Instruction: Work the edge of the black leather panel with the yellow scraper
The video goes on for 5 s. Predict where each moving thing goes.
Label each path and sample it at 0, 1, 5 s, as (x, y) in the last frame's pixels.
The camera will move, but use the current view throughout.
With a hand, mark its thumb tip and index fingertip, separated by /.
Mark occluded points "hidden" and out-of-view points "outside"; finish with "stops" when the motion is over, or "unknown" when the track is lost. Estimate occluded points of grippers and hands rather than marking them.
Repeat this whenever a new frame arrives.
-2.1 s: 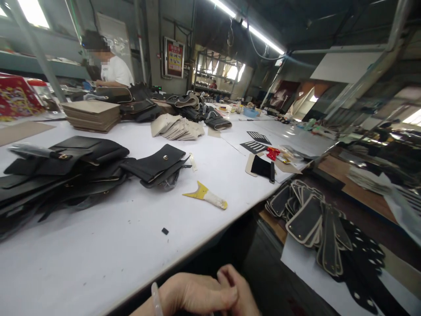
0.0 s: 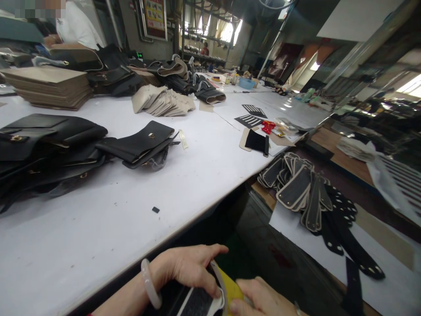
yellow scraper: (232, 290) (222, 287) (217, 239)
black leather panel with pale edging: (199, 302) (198, 302) outside
left hand: (218, 310)/(228, 249) (214, 310)/(229, 243) (200, 281)/(207, 293)
right hand: (229, 305)/(244, 315) (217, 302)/(232, 314) (205, 245)/(216, 257)

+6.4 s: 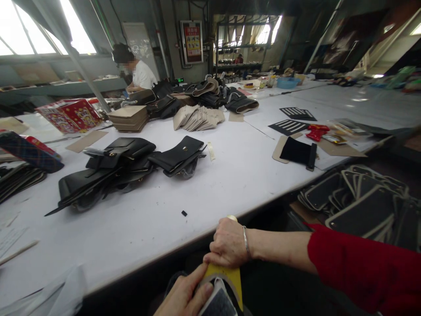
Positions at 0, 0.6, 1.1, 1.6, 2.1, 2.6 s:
yellow scraper: (228, 271) (230, 276) (231, 281) (234, 295) (232, 303) (245, 271)
black leather panel with pale edging: (219, 301) (221, 306) (221, 313) (218, 314) outside outside
left hand: (213, 285)/(217, 274) (215, 284)/(218, 281) (215, 287)/(218, 289) (216, 293)/(216, 298) (214, 288)/(222, 298) (206, 295)/(219, 291)
right hand: (205, 259)/(220, 253) (206, 261)/(222, 256) (208, 262)/(224, 260) (212, 268)/(229, 273) (218, 276)/(235, 286) (243, 255)/(234, 287)

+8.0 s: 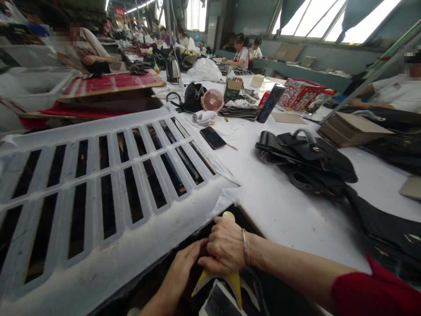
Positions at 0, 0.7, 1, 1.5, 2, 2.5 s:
yellow scraper: (226, 274) (228, 279) (232, 288) (230, 300) (234, 306) (242, 270)
black leather panel with pale edging: (222, 300) (221, 302) (220, 307) outside outside outside
left hand: (201, 240)/(213, 241) (217, 287)/(220, 262) (216, 292)/(222, 272) (213, 264)/(225, 293) (221, 278)/(233, 284) (223, 280)/(236, 280)
right hand: (200, 263)/(218, 256) (203, 255)/(219, 258) (207, 258)/(223, 264) (216, 264)/(230, 279) (227, 271)/(242, 294) (235, 284)/(225, 261)

